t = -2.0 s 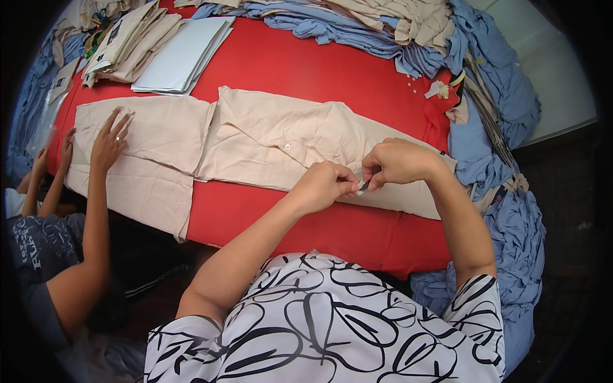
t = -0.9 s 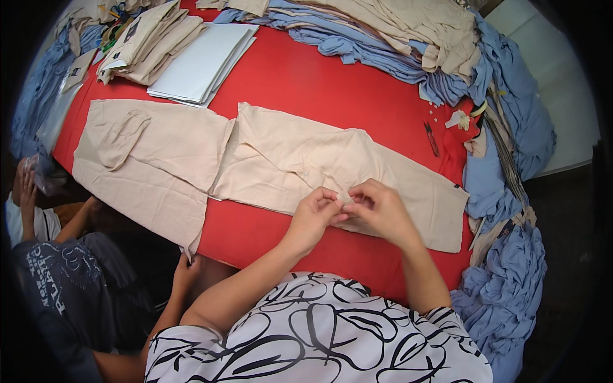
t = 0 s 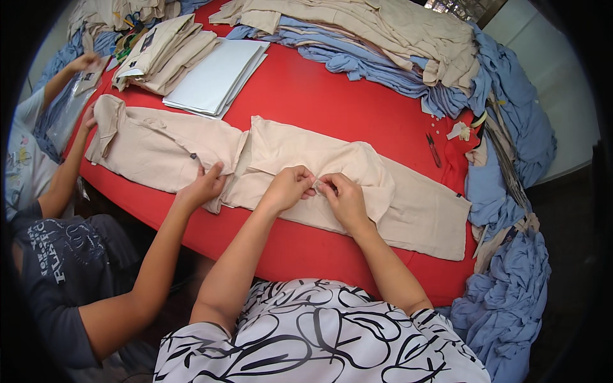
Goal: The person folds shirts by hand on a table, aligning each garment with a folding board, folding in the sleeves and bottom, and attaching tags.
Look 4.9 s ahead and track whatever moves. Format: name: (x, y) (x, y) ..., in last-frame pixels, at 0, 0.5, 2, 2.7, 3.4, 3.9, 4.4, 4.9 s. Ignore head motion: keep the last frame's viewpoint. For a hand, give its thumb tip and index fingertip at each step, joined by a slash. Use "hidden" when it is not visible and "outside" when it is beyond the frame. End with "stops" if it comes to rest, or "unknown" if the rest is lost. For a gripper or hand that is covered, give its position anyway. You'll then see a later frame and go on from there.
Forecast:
beige buttoned shirt: (340, 182) (342, 180) (340, 181) (337, 184) (366, 199) (364, 198) (346, 188) (318, 178)
left hand: (313, 178)/(313, 183) (318, 184)/(314, 186) (313, 183)/(313, 183) (285, 181)/(281, 161) (268, 171)/(279, 153) (320, 189)/(315, 160) (359, 211)/(368, 189) (373, 182)/(369, 172)
right hand: (322, 185)/(324, 182) (325, 184)/(323, 183) (323, 186)/(323, 187) (338, 200)/(342, 184) (445, 227)/(455, 216) (454, 230)/(461, 224) (417, 215)/(428, 208) (411, 223)/(402, 212)

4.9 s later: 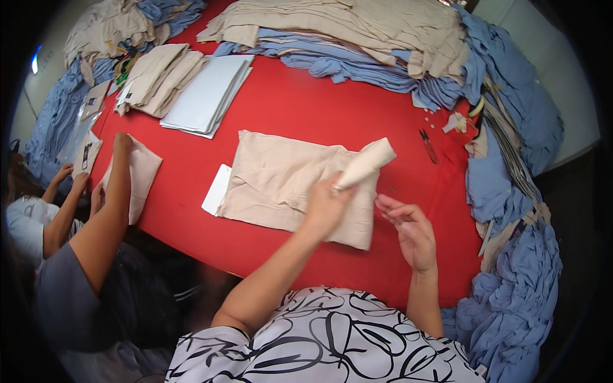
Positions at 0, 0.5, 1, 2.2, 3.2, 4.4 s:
beige buttoned shirt: (302, 187) (276, 181) (308, 187) (346, 174) (348, 178) (358, 151)
left hand: (356, 187)/(354, 176) (242, 170)/(229, 165) (273, 200)/(263, 202) (309, 214)/(301, 207) (309, 206)/(297, 207) (291, 150)/(292, 145)
right hand: (397, 227)/(388, 216) (366, 168)/(373, 143) (328, 160)/(339, 130) (357, 169)/(375, 147) (369, 219)/(381, 226) (426, 193)/(424, 181)

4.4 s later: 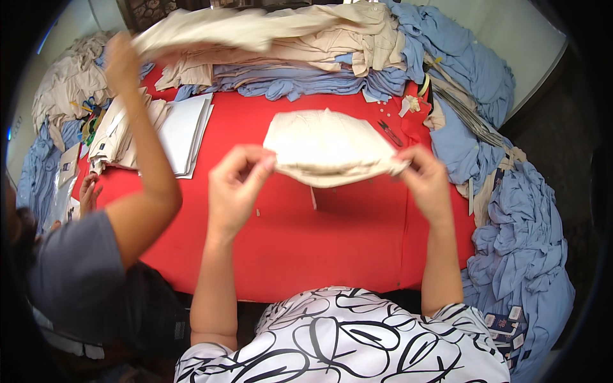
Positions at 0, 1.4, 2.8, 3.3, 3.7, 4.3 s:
beige buttoned shirt: (329, 148) (325, 191) (320, 184) (313, 173) (316, 208) (315, 209)
navy hang tag: hidden hidden hidden (309, 234) (292, 221) (291, 218)
left hand: (270, 162)/(270, 158) (323, 151)/(308, 129) (281, 240)/(283, 227) (238, 184)/(236, 177) (273, 158)/(277, 150) (272, 158)/(275, 150)
right hand: (399, 168)/(394, 159) (330, 130)/(334, 134) (366, 220)/(356, 211) (368, 136)/(363, 127) (346, 152)/(342, 150) (354, 153)/(354, 148)

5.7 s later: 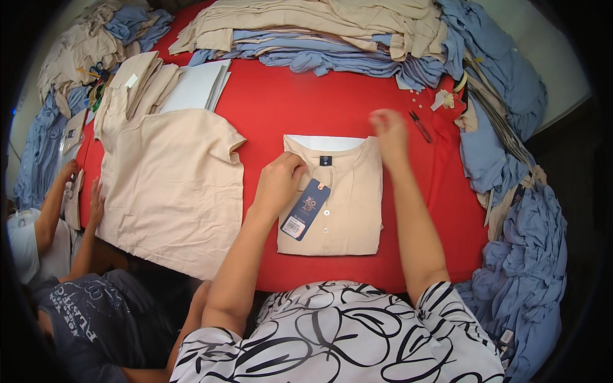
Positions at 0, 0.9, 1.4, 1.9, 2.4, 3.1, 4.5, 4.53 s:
red and black thread snips: (420, 127) (312, 169) (415, 116) (420, 125) stops
navy hang tag: (306, 210) (306, 210) (308, 208) (320, 196) (330, 217) stops
left hand: (300, 168)/(301, 164) (295, 150)/(294, 155) (300, 164)/(303, 171) (305, 175)/(311, 181) (299, 204)/(295, 209) (295, 143)/(292, 129) (299, 141)/(299, 139) (300, 140)/(300, 139)
right hand: (375, 118)/(376, 116) (315, 175)/(317, 170) (413, 120)/(419, 112) (329, 169)/(333, 171) (339, 172)/(335, 166) (375, 149)/(380, 140) (371, 147)/(370, 140) (371, 147)/(369, 140)

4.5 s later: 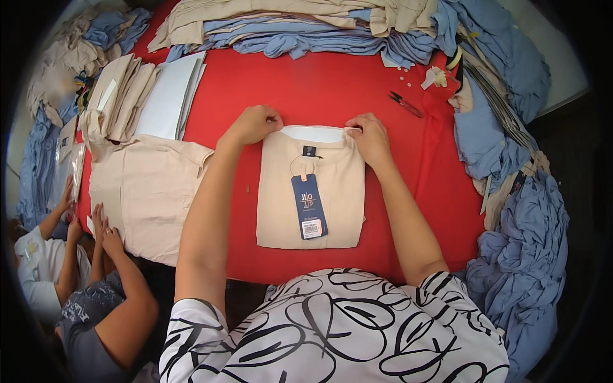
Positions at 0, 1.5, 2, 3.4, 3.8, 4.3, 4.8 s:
beige buttoned shirt: (311, 190) (330, 191) (330, 193) (306, 161) (295, 156) (279, 163) (270, 178)
navy hang tag: (308, 206) (317, 205) (320, 211) (281, 160) (275, 155) (253, 160) (250, 167)
left hand: (275, 130)/(276, 128) (289, 207)/(284, 195) (298, 215)/(282, 198) (265, 171)/(241, 147) (289, 218)/(291, 204) (320, 204)/(326, 195) (286, 227)/(290, 215)
right hand: (351, 131)/(350, 123) (387, 172)/(378, 160) (385, 175)/(379, 162) (362, 192)/(364, 184) (353, 177)/(354, 168) (330, 202)/(332, 200) (348, 141)/(337, 144)

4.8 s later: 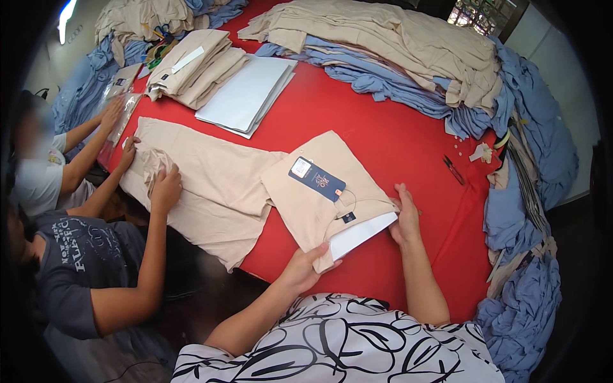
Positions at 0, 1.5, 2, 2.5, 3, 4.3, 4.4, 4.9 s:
beige buttoned shirt: (326, 196) (329, 197) (213, 27) (198, 50) (189, 57) stops
navy hang tag: (317, 179) (335, 176) (230, 6) (193, 42) (185, 47) stops
beige long-sleeved shirt: (393, 38) (393, 38) (393, 38) (393, 38) (366, 28) (341, 243) (346, 245) (383, 214)
left hand: (327, 244)/(332, 236) (286, 243)/(285, 226) (182, 44)/(185, 33) (157, 77)/(159, 66) (146, 66)/(145, 61) (345, 185)/(341, 182) (305, 190)/(304, 184) (310, 80)/(304, 79)
right hand: (403, 187)/(391, 187) (369, 238)/(362, 223) (257, 37)/(253, 31) (184, 79)/(187, 67) (379, 22)/(379, 19) (367, 204)/(368, 195) (403, 237)/(403, 227) (476, 208)/(476, 207)

